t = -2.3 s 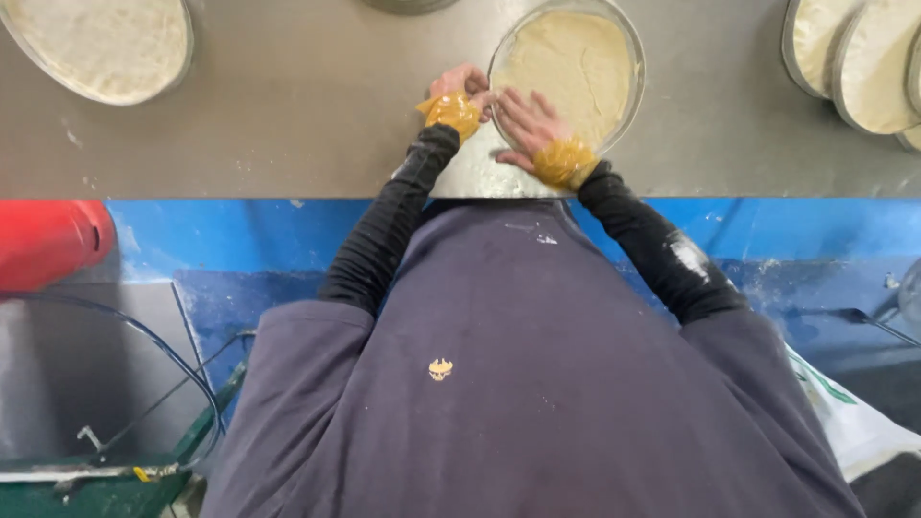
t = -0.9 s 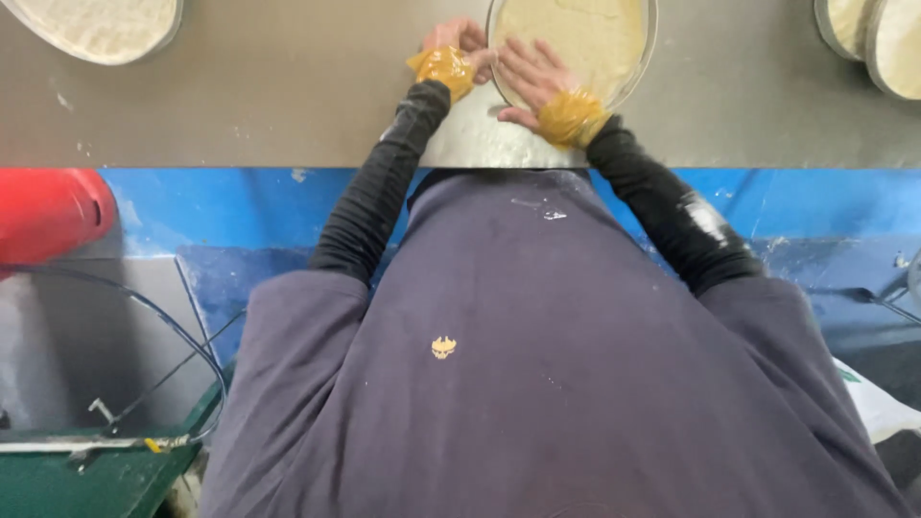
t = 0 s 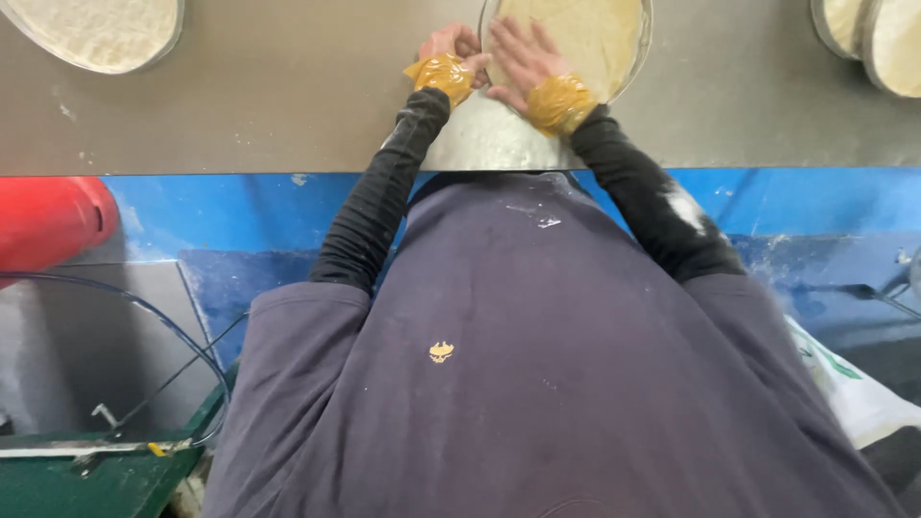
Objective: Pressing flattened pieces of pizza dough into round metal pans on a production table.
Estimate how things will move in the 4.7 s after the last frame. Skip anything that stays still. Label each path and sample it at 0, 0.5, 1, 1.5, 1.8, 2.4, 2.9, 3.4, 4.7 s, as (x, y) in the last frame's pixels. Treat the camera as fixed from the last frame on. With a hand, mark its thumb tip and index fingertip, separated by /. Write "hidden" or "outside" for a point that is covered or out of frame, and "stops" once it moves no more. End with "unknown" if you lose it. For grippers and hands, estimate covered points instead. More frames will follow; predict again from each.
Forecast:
round metal pan with dough: (566, 36) (563, 52) (567, 55) (558, 37) (556, 34) (559, 41) (552, 38) (551, 41) (559, 43)
left hand: (485, 60)/(475, 51) (482, 64)/(473, 57) (479, 71)/(472, 61) (479, 51)/(469, 43) (476, 60)/(468, 55) (474, 60)/(466, 51) (474, 56)/(464, 47) (471, 58)/(463, 52) (472, 55)/(470, 16)
right hand: (482, 106)/(484, 53) (484, 138)/(483, 80) (480, 92)/(487, 45) (479, 91)/(482, 41) (481, 104)/(483, 46) (474, 89)/(480, 29) (474, 102)/(476, 39) (476, 107)/(475, 50) (480, 31)/(504, 11)

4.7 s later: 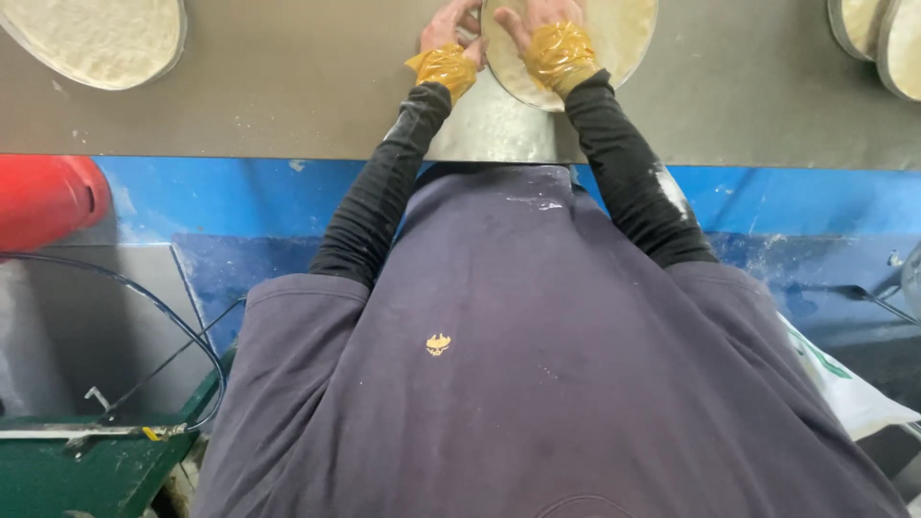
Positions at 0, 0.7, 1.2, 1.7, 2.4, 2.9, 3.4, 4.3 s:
round metal pan with dough: (570, 32) (566, 41) (569, 48) (566, 56) (565, 42) (568, 51) (568, 45) (580, 25)
left hand: (481, 42)/(479, 1) (480, 57)/(474, 32) (483, 61)/(476, 49) (485, 62)/(478, 44) (485, 60)/(475, 41) (484, 63)/(486, 5) (487, 61)/(487, 10) (492, 58)/(488, 10)
right hand: (490, 17)/outside (487, 103)/(492, 47) (483, 94)/(494, 31) (482, 97)/(490, 35) (520, 46)/(523, 14) (519, 50)/outside (549, 39)/(562, 22) (502, 17)/outside

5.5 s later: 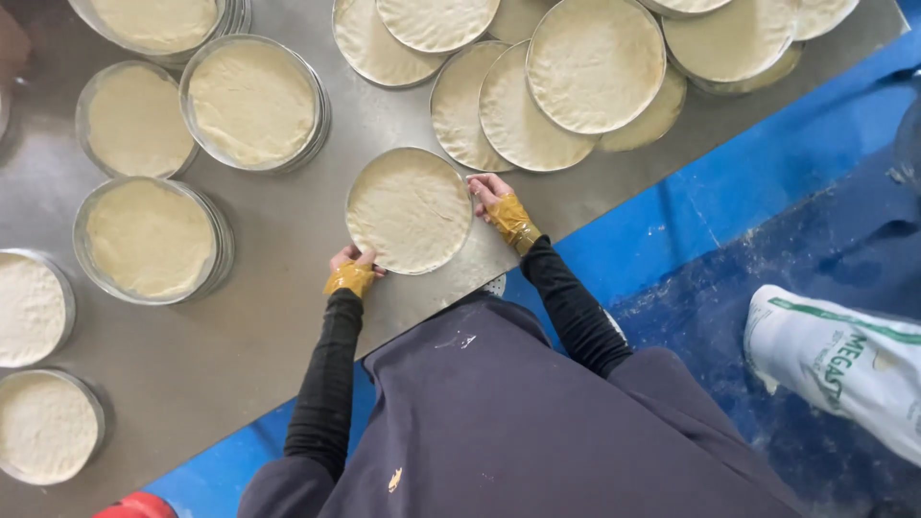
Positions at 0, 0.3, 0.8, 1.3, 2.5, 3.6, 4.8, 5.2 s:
round metal pan with dough: (409, 210) (371, 186) (454, 60) (464, 36) (464, 36) hidden hidden hidden
round metal pan with dough: (145, 239) (145, 239) (145, 239) (145, 239) hidden (272, 323) (267, 323) (263, 324)
left hand: (372, 249)/(371, 250) (343, 239)/(348, 242) (422, 104)/(422, 108) (306, 216)/(305, 218) unknown
right hand: (474, 183)/(469, 181) (512, 206)/(501, 206) (549, 222)/(538, 220) (526, 229)/(519, 228) (335, 313)/(334, 310) (285, 381)/(268, 341) (267, 372)/(252, 330) (268, 374)/(255, 335)

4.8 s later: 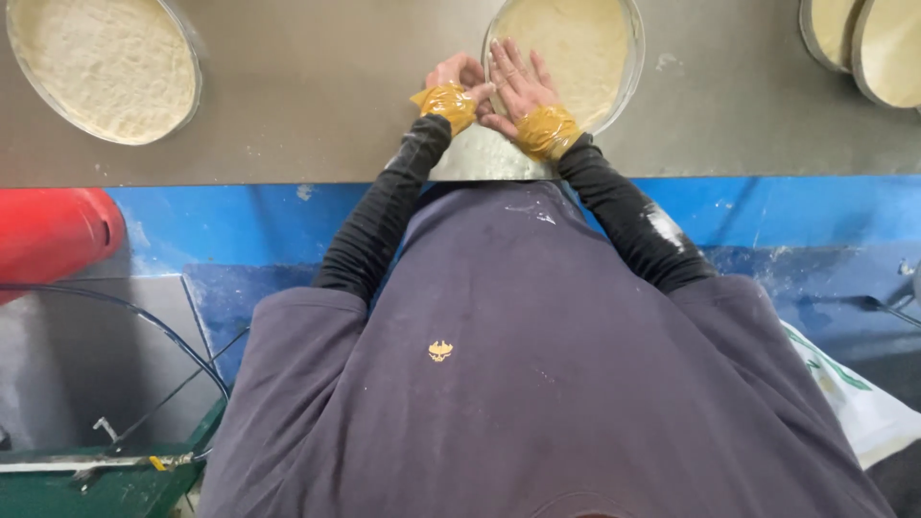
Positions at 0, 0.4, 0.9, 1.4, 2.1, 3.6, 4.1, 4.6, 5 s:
round metal pan with dough: (564, 63) (560, 62) (547, 68) (551, 61) (545, 59) (555, 77) (547, 62) (549, 61) (557, 57)
right hand: (482, 124)/(489, 61) (483, 126)/(487, 70) (484, 152)/(481, 96) (475, 128)/(480, 62) (477, 141)/(475, 68) (480, 145)/(476, 94) (488, 133)/(480, 92) (486, 128)/(478, 79) (480, 115)/(481, 69)

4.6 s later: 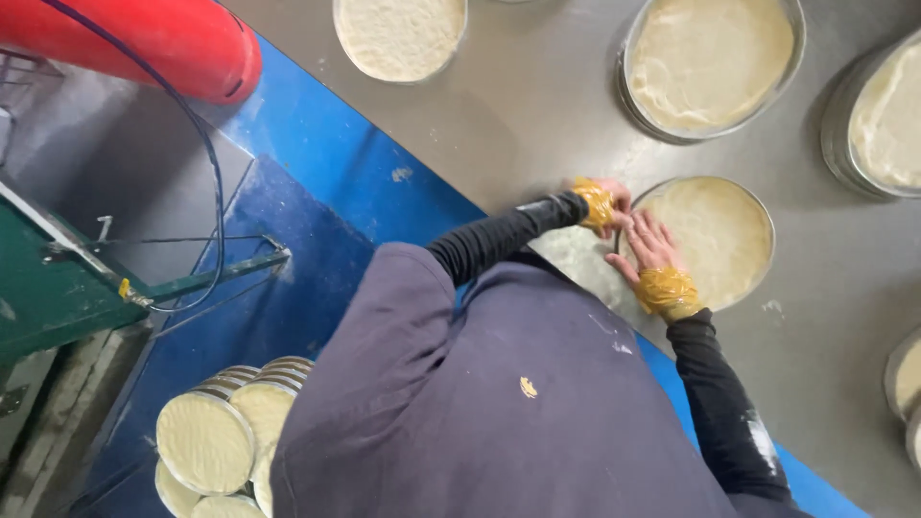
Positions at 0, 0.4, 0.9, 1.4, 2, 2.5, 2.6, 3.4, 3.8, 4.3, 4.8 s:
right hand: (614, 254)/(636, 218) (616, 242)/(641, 212) (615, 255)/(649, 217) (619, 256)/(651, 214) (618, 252)/(644, 219) (623, 235)/(654, 205) (623, 238)/(659, 203) (636, 219)/(651, 200) (629, 222)/(659, 193) (640, 197)/(662, 185) (623, 220)/(649, 190)

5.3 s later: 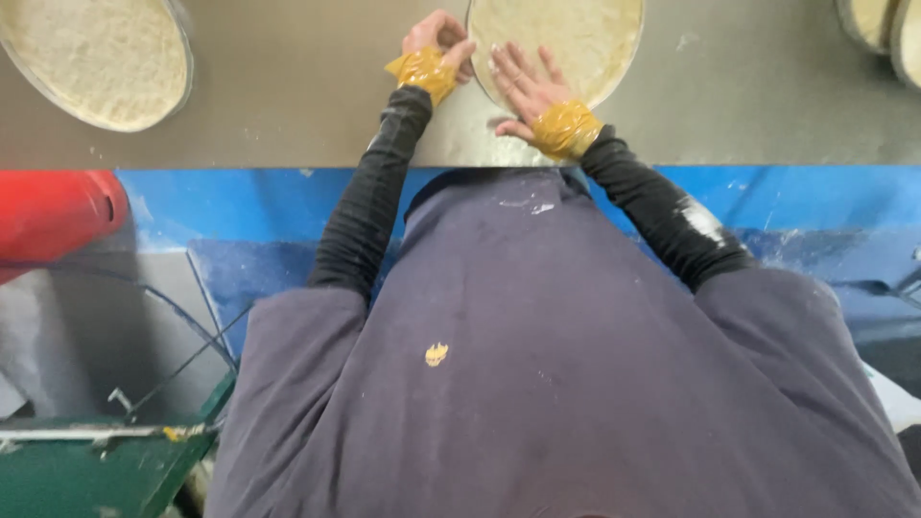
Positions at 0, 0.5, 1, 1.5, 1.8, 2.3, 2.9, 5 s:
round metal pan with dough: (555, 40) (557, 54) (566, 54) (564, 49) (565, 55) (565, 58) (538, 52) (538, 37)
left hand: (469, 38)/(460, 34) (475, 45)/(466, 44) (483, 42)/(475, 33) (480, 43)/(475, 24) (483, 46)/(476, 37) (485, 44)/(480, 32) (560, 115)/(562, 36) (570, 54)/outside
right hand: (493, 130)/(494, 60) (516, 79)/(538, 15) (503, 50)/(522, 33) (512, 66)/(531, 20) (503, 98)/(522, 29) (506, 73)/(529, 22) (619, 54)/(633, 33) (580, 17)/(587, 5)

